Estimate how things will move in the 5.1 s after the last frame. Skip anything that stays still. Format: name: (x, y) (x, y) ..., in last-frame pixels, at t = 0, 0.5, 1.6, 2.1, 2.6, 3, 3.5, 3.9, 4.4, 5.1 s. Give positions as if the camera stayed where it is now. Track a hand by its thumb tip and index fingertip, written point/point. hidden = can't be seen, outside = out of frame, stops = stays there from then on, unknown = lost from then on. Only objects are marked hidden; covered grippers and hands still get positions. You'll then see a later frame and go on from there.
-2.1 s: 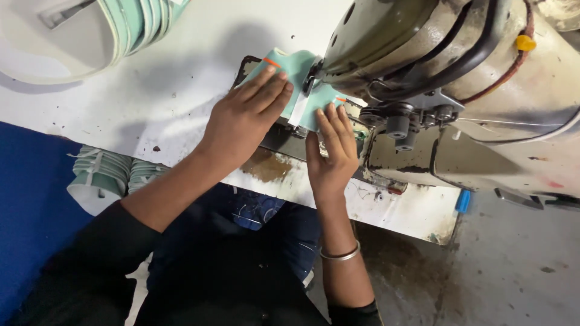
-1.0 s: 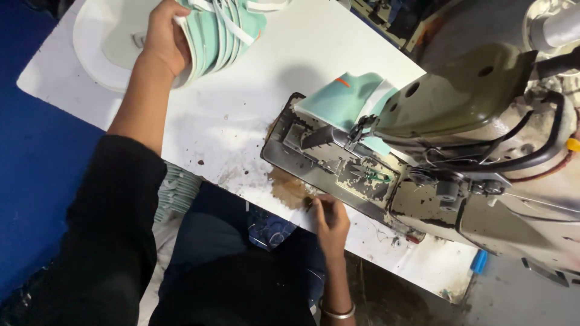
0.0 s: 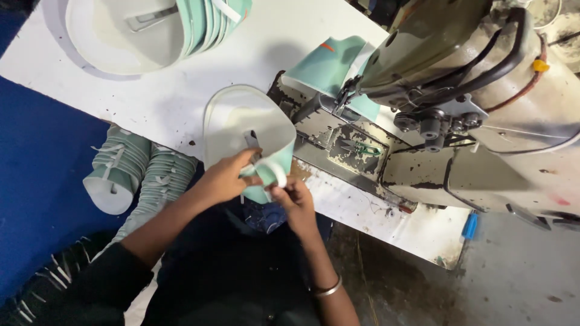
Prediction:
mint green shoe upper with white strap: (333, 74) (333, 74) (333, 74) (333, 74) (333, 74) (369, 31) (378, 20) hidden hidden hidden
mint green shoe upper with white strap: (252, 140) (245, 136) (332, 142) (339, 113) (338, 96) (338, 96) (338, 96) (337, 96) (321, 102) (328, 109)
left hand: (258, 182)/(257, 146) (257, 173)/(260, 169) (321, 151)/(323, 121) (333, 119)/(332, 91) (351, 64)/(339, 40) (363, 45)/(359, 21) (360, 27)/(358, 12) (334, 105)/(337, 82) (319, 117)/(331, 97) (324, 128)/(332, 102)
right hand: (272, 191)/(274, 189) (273, 224)/(270, 217) (341, 133)/(362, 125) (356, 102)/(359, 93) (357, 156)/(370, 147) (393, 144)/(380, 146) (386, 111)/(386, 96) (366, 139)/(369, 138) (312, 157)/(328, 152) (333, 150)/(348, 146)

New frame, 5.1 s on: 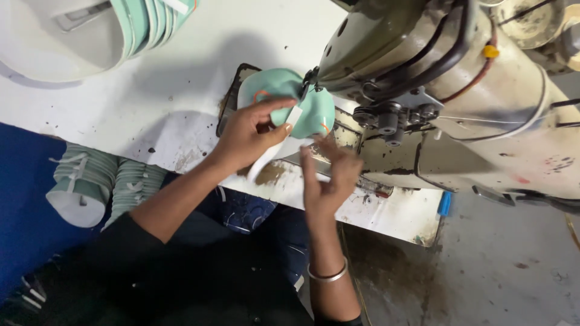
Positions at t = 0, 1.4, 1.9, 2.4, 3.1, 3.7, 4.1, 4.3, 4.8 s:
mint green shoe upper with white strap: (288, 110) (296, 106) (300, 108) (295, 108) (298, 105) (303, 88) (300, 66) (299, 110) (297, 117)
left hand: (288, 130)/(293, 103) (310, 90)/(310, 75) (300, 88)/(295, 83) (292, 89)/(291, 84) (280, 139)/(282, 113) (279, 97)/(293, 80) (277, 92)/(295, 78) (318, 149)/(309, 138) (303, 114)/(299, 88)

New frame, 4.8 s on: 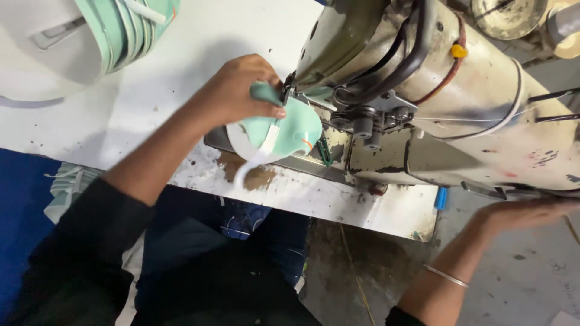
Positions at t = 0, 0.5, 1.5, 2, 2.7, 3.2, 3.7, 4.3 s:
mint green shoe upper with white strap: (275, 125) (279, 138) (276, 134) (274, 132) (279, 132) (276, 128) (272, 123) (271, 119)
left hand: (281, 121)/(277, 95) (275, 132)/(270, 103) (265, 112)/(271, 103) (276, 114)/(272, 105) (281, 113)/(275, 101) (283, 118)/(279, 95) (262, 140)/(272, 109) (273, 128)/(273, 104)
right hand: (570, 209)/(578, 190) (314, 178)/(317, 170) (276, 143)/(265, 151) (272, 143)/(260, 148) (303, 151)/(313, 130) (302, 148)/(313, 127) (277, 176)/(275, 152) (258, 168)/(272, 146)

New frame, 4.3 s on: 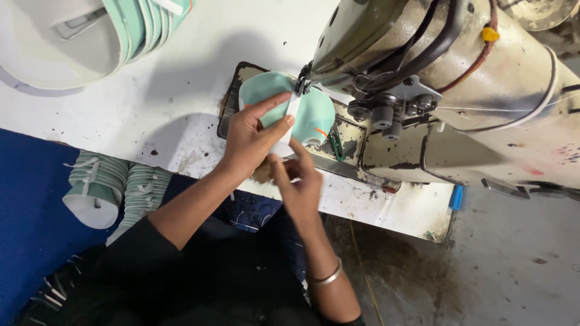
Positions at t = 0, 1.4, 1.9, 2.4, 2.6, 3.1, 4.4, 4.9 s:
mint green shoe upper with white strap: (286, 110) (292, 112) (303, 104) (302, 99) (301, 102) (292, 95) (297, 70) (288, 59)
left hand: (289, 120)/(289, 95) (314, 72)/(297, 60) (300, 95)/(290, 93) (300, 89)/(289, 90) (295, 90)/(284, 98) (291, 134)/(288, 127) (278, 88)/(290, 71) (122, 4)/(108, 6)

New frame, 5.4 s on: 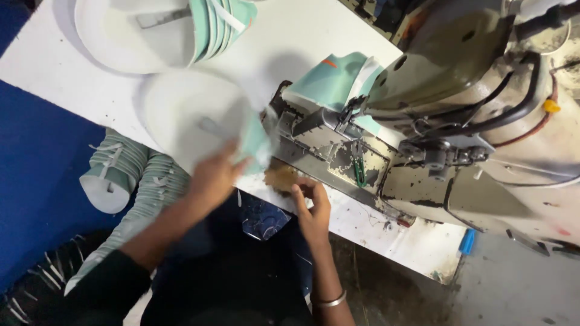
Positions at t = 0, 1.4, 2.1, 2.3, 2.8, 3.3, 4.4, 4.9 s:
mint green shoe upper with white strap: (340, 91) (340, 91) (340, 91) (340, 91) (340, 91) (367, 66) hidden hidden
mint green shoe upper with white strap: (207, 125) (250, 160) (309, 246) (330, 204) (353, 129) (368, 116) (368, 116) (348, 127)
green thread snips: (358, 168) (358, 168) (358, 168) (358, 168) (360, 166) (360, 165) hidden (369, 178)
left hand: (242, 155)/(233, 142) (272, 189)/(275, 186) (298, 248)/(286, 209) (314, 205)/(307, 168) (330, 142)/(330, 109) (344, 93)/(336, 64) (326, 91)/(327, 78) (324, 140)/(335, 118)
right hand: (295, 188)/(298, 183) (293, 235)/(289, 242) (312, 229)/(324, 214) (329, 184)/(334, 177) (349, 126)/(349, 120) (356, 164)/(367, 177) (370, 149)/(381, 155) (318, 166)/(337, 156)

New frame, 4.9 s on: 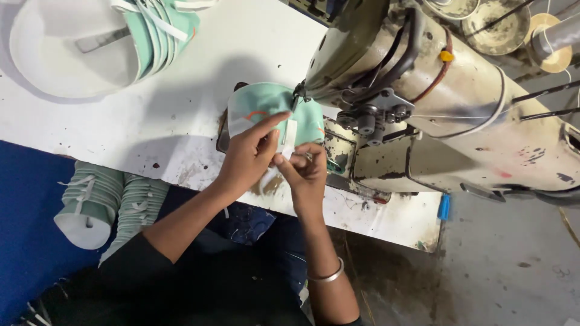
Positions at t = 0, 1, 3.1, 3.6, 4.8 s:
mint green shoe upper with white strap: (276, 118) (277, 117) (299, 110) (289, 122) (306, 77)
left hand: (280, 136)/(286, 114) (277, 142)/(282, 115) (295, 112)/(289, 101) (283, 157)/(288, 147) (282, 97)/(297, 83)
right hand: (280, 161)/(297, 149) (292, 148)/(312, 134) unknown

